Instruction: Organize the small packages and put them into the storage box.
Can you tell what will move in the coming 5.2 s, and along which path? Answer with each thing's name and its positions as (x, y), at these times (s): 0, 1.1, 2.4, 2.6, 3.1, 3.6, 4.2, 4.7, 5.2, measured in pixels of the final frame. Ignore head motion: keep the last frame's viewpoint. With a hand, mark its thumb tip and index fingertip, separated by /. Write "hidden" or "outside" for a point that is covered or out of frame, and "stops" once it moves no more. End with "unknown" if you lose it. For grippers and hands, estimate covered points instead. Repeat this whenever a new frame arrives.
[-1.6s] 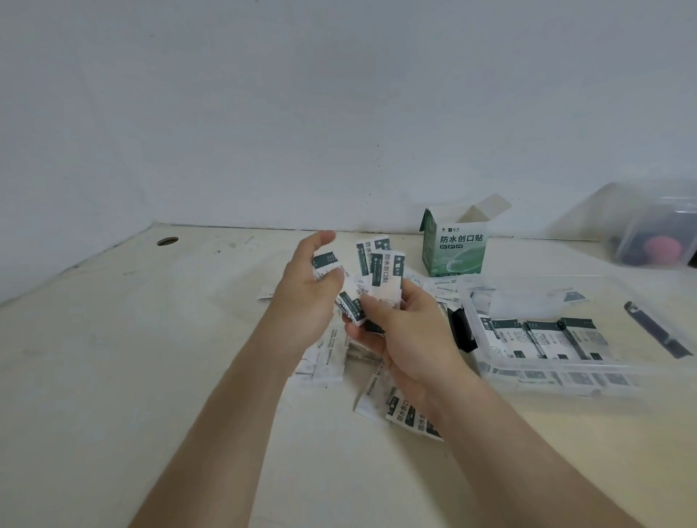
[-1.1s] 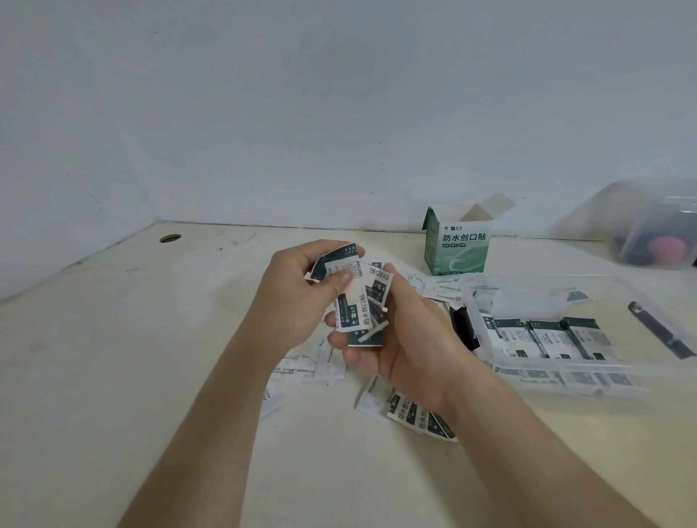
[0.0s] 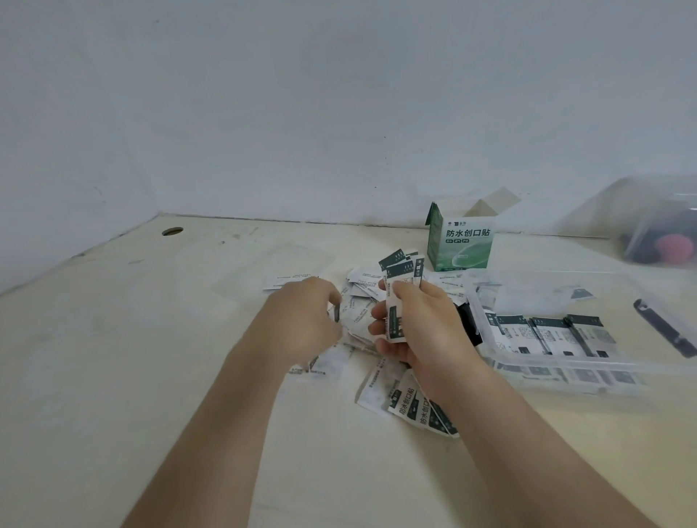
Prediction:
stack of bandage packets: (401, 294) (377, 289) (374, 293) (359, 302) (372, 329) (378, 357) (379, 391) (348, 410) (412, 379)
white and green bandage packet: (267, 396) (267, 396) (333, 435) (333, 485) outside outside outside outside hidden
white and green bandage packet: (320, 367) (320, 367) (357, 407) (356, 460) (361, 475) (347, 513) outside outside outside
left hand: (329, 322)/(338, 300) (280, 385)/(289, 313) (385, 470)/(358, 368) outside/(369, 408) (351, 466)/(378, 422) outside/(410, 518) outside (338, 384)/(307, 371) outside/(399, 478)
right hand: (392, 286)/(380, 287) (364, 259)/(338, 292) (371, 298)/(363, 318) (355, 310)/(347, 331) (365, 335)/(359, 357) (358, 351)/(349, 372) (355, 377)/(332, 398) (305, 438)/(310, 413) (388, 383)/(374, 375)

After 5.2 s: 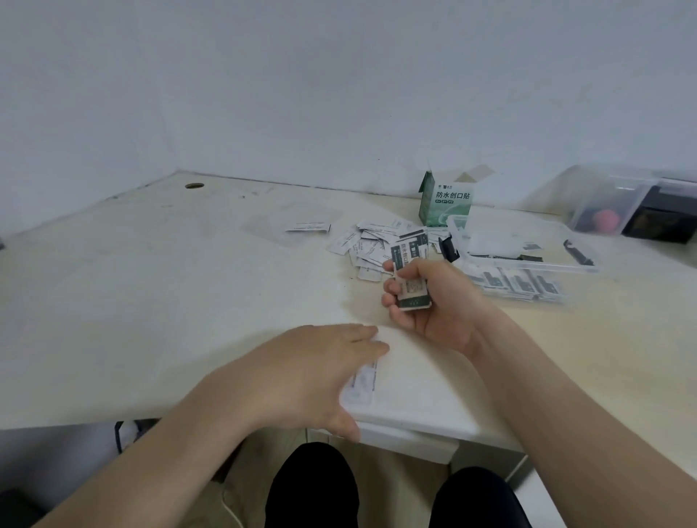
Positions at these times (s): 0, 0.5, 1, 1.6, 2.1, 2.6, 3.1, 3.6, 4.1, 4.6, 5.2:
stack of bandage packets: (411, 272) (390, 282) (428, 186) (418, 195) (418, 199) (426, 202) (451, 208) (504, 160) (541, 160) (530, 164) (517, 221)
white and green bandage packet: (363, 381) (372, 261) hidden hidden hidden hidden hidden hidden hidden hidden hidden
left hand: (372, 424)/(399, 327) (399, 279)/(393, 261) (420, 212)/(451, 164) (393, 178)/(410, 176) (423, 175)/(421, 188) (428, 179)/(413, 201) (461, 219)/(444, 221) (498, 205)/(486, 196) (525, 210)/(527, 187) (523, 217)/(517, 194) (497, 210)/(489, 228)
right hand: (394, 276)/(384, 269) (376, 236)/(349, 264) (412, 207)/(424, 207) (397, 198)/(398, 223) (424, 182)/(411, 198) (432, 170)/(452, 195) (432, 139)/(455, 182) (486, 171)/(505, 184) (536, 159)/(537, 175) (523, 163)/(526, 174) (493, 213)/(512, 216)

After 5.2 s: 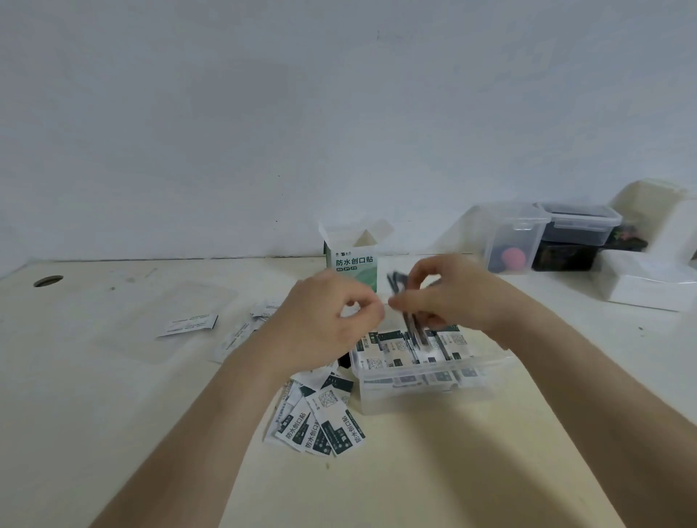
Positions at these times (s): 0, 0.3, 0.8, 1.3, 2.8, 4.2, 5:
stack of bandage packets: (409, 314) (389, 336) (397, 350) (399, 349) (393, 347) stops
stack of bandage packets: hidden hidden hidden hidden (316, 350) (242, 354) (241, 340)
left hand: (387, 301)/(384, 320) (365, 319)/(372, 345) (368, 328)/(364, 360) (371, 332)/(366, 363) (298, 330)/(314, 330) (229, 356)/(231, 356) (220, 342)/(229, 324)
right hand: (385, 301)/(407, 299) (388, 351)/(410, 341) (386, 341)/(407, 335) (407, 331)/(414, 337) (372, 298)/(381, 308) (272, 345)/(252, 331) (268, 338)/(258, 317)

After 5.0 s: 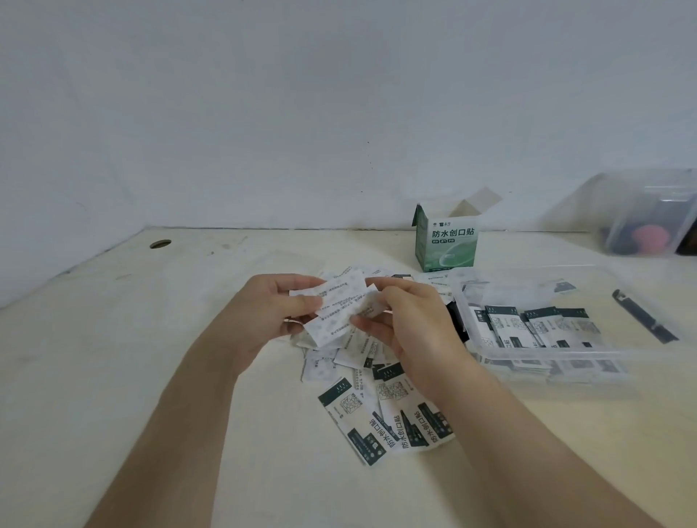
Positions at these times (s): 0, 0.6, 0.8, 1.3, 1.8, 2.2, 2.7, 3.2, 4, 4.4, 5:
stack of bandage packets: (339, 306) (345, 272) (396, 285) (403, 287) (399, 302) (405, 305) (394, 322) (397, 324) (370, 326) (342, 295) (326, 315)
small bunch of bandage packets: hidden hidden hidden (350, 304) (352, 291) (353, 293) (387, 311) hidden hidden hidden hidden
left hand: (320, 306)/(327, 289) (330, 284)/(325, 264) (388, 333)/(394, 316) (356, 334)/(345, 313) (355, 283)/(361, 283) (349, 276)/(357, 275) (403, 297)/(393, 263) (406, 396)/(407, 246) (372, 258)/(364, 294) (327, 235)/(338, 263) (321, 261)/(304, 290)
right hand: (368, 306)/(359, 284) (383, 277)/(372, 274) (378, 272)/(382, 255) (388, 296)/(375, 290) (362, 293)/(364, 299) (369, 279)/(371, 290) (396, 252)/(354, 293) (366, 295)/(365, 295) (334, 335)/(313, 291) (352, 303)/(329, 288) (318, 314)/(335, 323)

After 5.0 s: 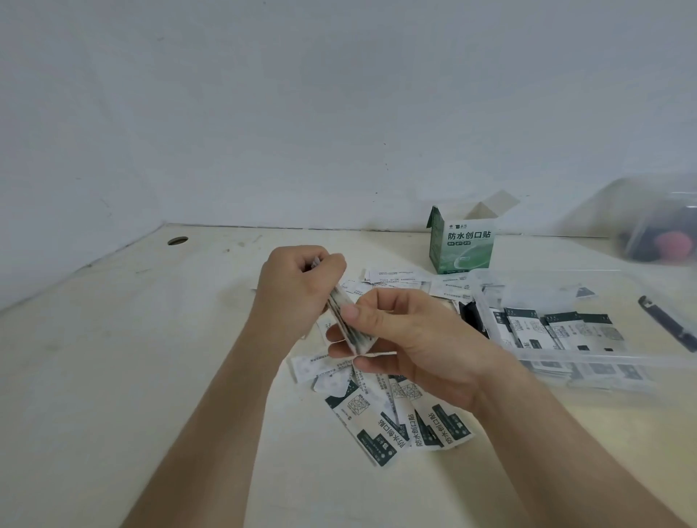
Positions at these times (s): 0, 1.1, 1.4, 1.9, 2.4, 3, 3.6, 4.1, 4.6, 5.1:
stack of bandage packets: (344, 312) (401, 258) (547, 234) (589, 323) (558, 322) (574, 336) (573, 337) (561, 328) (569, 336) (554, 331)
left hand: (340, 259)/(322, 287) (451, 311)/(441, 237) (607, 291)/(579, 207) (538, 331)/(548, 337) (527, 336)/(538, 355) (527, 334)/(548, 355) (530, 335)/(550, 350) (532, 335)/(549, 352) (530, 319)/(555, 329) (375, 322)/(390, 317)
right hand: (338, 311)/(354, 321) (406, 261)/(380, 267) (560, 235)/(516, 237) (589, 331)/(636, 328) (566, 343)/(600, 330) (564, 329)/(597, 323) (565, 333)/(596, 319) (575, 343)/(600, 331) (572, 321)/(599, 312) (403, 271)/(403, 268)

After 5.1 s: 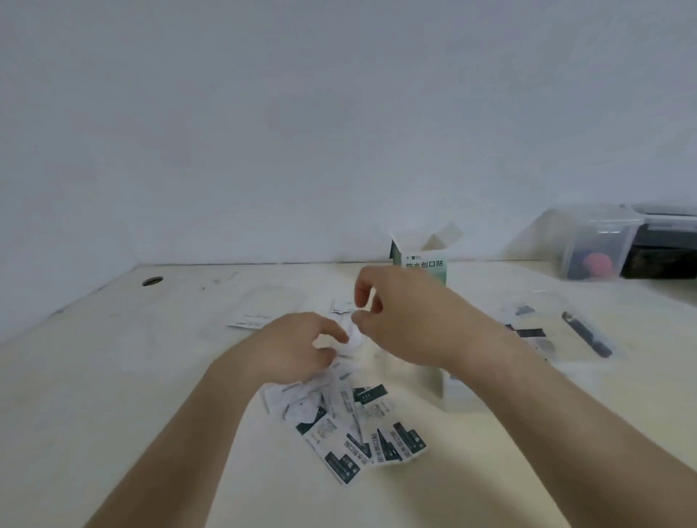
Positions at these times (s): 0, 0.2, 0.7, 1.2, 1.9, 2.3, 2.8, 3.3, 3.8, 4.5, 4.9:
stack of bandage packets: (340, 397) (330, 378) (330, 374) (317, 357) (316, 337) (324, 344) (339, 333) (330, 344) (330, 368) (336, 347) (359, 330)
left hand: (336, 350)/(350, 345) (315, 393)/(320, 353) (336, 356)/(327, 328) (315, 329)/(304, 302) (319, 318)/(321, 321) (339, 332)/(331, 308) (363, 344)/(351, 304) (316, 325)/(309, 297) (307, 346)/(337, 302) (362, 388)/(363, 302) (311, 374)/(305, 344)
right hand: (351, 304)/(353, 301) (323, 371)/(320, 352) (343, 367)/(317, 335) (333, 341)/(339, 288) (332, 327)/(312, 330) (314, 318)/(297, 331) (345, 303)/(317, 317) (332, 308)/(302, 324) (300, 353)/(290, 356) (313, 347)/(309, 346) (356, 335)/(349, 350)

